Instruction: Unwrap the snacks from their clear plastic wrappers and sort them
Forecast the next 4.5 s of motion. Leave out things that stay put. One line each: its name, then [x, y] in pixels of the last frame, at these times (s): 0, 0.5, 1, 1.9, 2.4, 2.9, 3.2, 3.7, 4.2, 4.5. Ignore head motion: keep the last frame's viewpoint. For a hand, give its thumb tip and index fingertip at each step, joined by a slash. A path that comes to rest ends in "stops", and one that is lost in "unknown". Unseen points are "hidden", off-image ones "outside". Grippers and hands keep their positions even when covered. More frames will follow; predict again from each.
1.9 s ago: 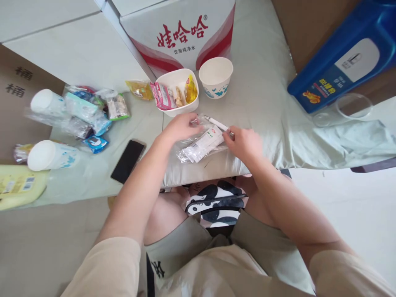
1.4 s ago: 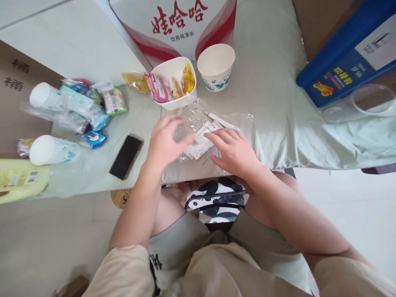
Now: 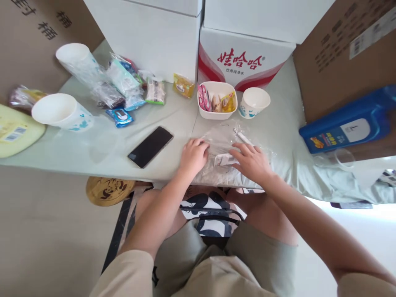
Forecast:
white snack packet: [226, 159] [235, 91] [220, 96] [221, 99] stops
left hand: [206, 151]/[210, 148] [202, 151]/[208, 150] [202, 151]/[208, 150] [203, 150]/[208, 148] [197, 142]/[204, 140] [213, 182]/[220, 178] [203, 166]/[211, 165] [203, 168]/[204, 165] [196, 153]/[196, 160] [200, 156]/[196, 157]
right hand: [235, 162]/[230, 156] [233, 92]/[236, 89] [217, 94]/[225, 92] [219, 99]/[223, 98] [229, 183]/[223, 167] [234, 184]/[228, 168] [239, 184]/[234, 176] [243, 179]/[239, 168] [259, 168]/[253, 169] [265, 161]/[258, 168]

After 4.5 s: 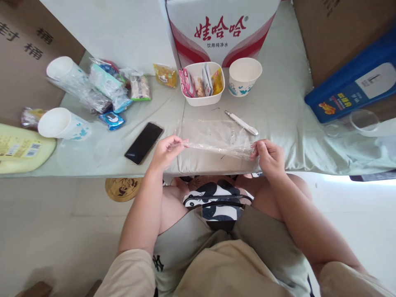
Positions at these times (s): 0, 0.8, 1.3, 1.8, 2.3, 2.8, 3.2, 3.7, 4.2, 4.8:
clear plastic wrapper: [218, 142] [218, 146] [215, 148] [216, 143] [211, 150] [207, 161] [205, 160] [204, 158] [205, 162] [205, 154]
left hand: [185, 145]/[183, 147] [193, 158]/[194, 151] [185, 141]/[182, 143] [187, 144]/[184, 144] [190, 155]/[184, 149] [194, 154]/[187, 149] [192, 153]/[186, 149] [194, 152]/[186, 148] [195, 153]/[188, 150] [195, 150]/[187, 146]
right hand: [256, 140]/[251, 150] [253, 142]/[248, 147] [250, 143]/[245, 146] [257, 140]/[250, 146] [238, 163]/[234, 158] [203, 169]/[198, 163] [203, 170]/[199, 158] [208, 165]/[209, 157] [196, 162]/[197, 157] [205, 165]/[204, 156]

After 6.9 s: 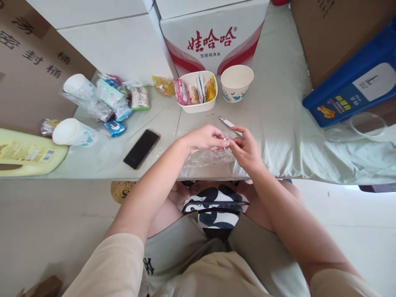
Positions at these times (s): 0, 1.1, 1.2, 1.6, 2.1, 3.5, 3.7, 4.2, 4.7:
clear plastic wrapper: [207, 157] [210, 158] [208, 157] [206, 155] [210, 156] [211, 148] [208, 146] [210, 144] [212, 147]
left hand: [233, 143]/[228, 143] [229, 148]/[228, 136] [228, 146]/[224, 139] [220, 133]/[217, 133] [227, 136]/[224, 138] [189, 149]/[190, 152] [189, 171]/[194, 152] [183, 144]/[181, 147] [189, 145]/[186, 142]
right hand: [225, 141]/[229, 131] [226, 142]/[230, 133] [226, 142]/[230, 133] [227, 141]/[231, 132] [228, 144]/[229, 132] [237, 141]/[239, 133] [238, 140]/[241, 133] [243, 139]/[242, 142] [247, 141]/[250, 132]

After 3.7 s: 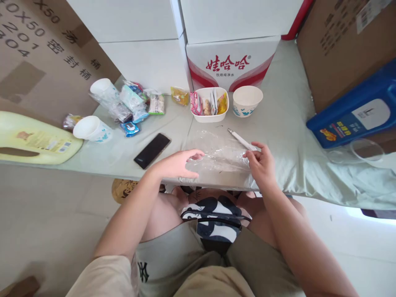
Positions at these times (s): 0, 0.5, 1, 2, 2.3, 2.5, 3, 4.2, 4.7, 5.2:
clear plastic wrapper: [218, 154] [220, 152] [221, 155] [220, 160] [216, 159] [214, 158] [217, 157] [212, 156] [219, 172] [210, 155]
left hand: [198, 175]/[203, 158] [195, 149]/[193, 152] [200, 151]/[197, 148] [194, 149]/[192, 149] [190, 146]/[187, 146] [189, 144]/[186, 145] [189, 141]/[189, 141] [201, 151]/[198, 137] [204, 150]/[209, 137] [212, 144]/[212, 144]
right hand: [247, 151]/[249, 145] [251, 150]/[249, 154] [255, 153]/[258, 145] [258, 150]/[260, 148] [249, 158]/[246, 152] [244, 159]/[244, 160] [254, 149]/[252, 149] [221, 179]/[218, 167] [217, 163]/[220, 150] [216, 149]/[219, 147]

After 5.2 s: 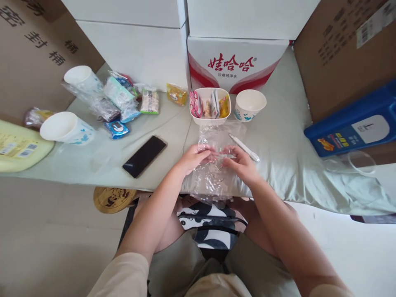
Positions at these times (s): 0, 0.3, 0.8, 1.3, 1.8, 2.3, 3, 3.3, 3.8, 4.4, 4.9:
clear plastic wrapper: [213, 163] [217, 155] [223, 160] [224, 152] [227, 154] [242, 141] [256, 87] [260, 88] hidden hidden hidden
white utility knife: [245, 148] [245, 148] [245, 148] [245, 148] [245, 148] [247, 143] [249, 135] [255, 135] [254, 134] [254, 135] [244, 139]
left hand: [215, 151]/[215, 151] [213, 148]/[213, 144] [213, 148]/[209, 151] [216, 152]/[214, 145] [212, 143]/[211, 145] [204, 142]/[200, 138] [255, 92]/[251, 88] [256, 89]/[255, 89] [252, 106]/[253, 102] [224, 79]/[223, 79] [164, 88]/[163, 87]
right hand: [221, 157]/[223, 154] [228, 153]/[225, 149] [241, 152]/[237, 155] [234, 148]/[238, 138] [243, 148]/[238, 149] [246, 146]/[247, 145] [257, 128]/[250, 131] [261, 125]/[253, 129] [258, 126]/[252, 131] [257, 128]/[251, 133] [247, 135]/[244, 139]

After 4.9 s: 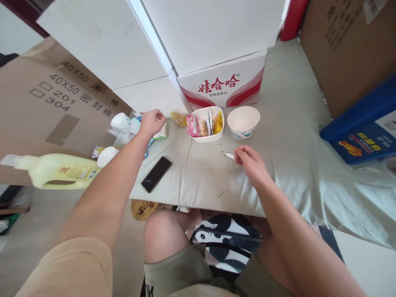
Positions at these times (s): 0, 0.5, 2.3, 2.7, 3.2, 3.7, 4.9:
white utility knife: [231, 155] [228, 156] [235, 151] [216, 159] [238, 156] [247, 160] [247, 160]
yellow snack in clear wrap: [179, 119] [181, 121] [209, 160] [203, 153] [204, 158] [208, 163] [206, 170]
left hand: [164, 119]/[164, 118] [183, 126]/[183, 116] [216, 167]/[212, 154] [209, 158]/[199, 146] [205, 162]/[193, 151] [202, 162]/[200, 154] [185, 178]/[189, 178]
right hand: [235, 150]/[234, 154] [232, 149]/[232, 154] [233, 157]/[229, 159] [217, 165]/[217, 162] [241, 161]/[241, 156] [219, 169]/[217, 157] [232, 175]/[227, 172]

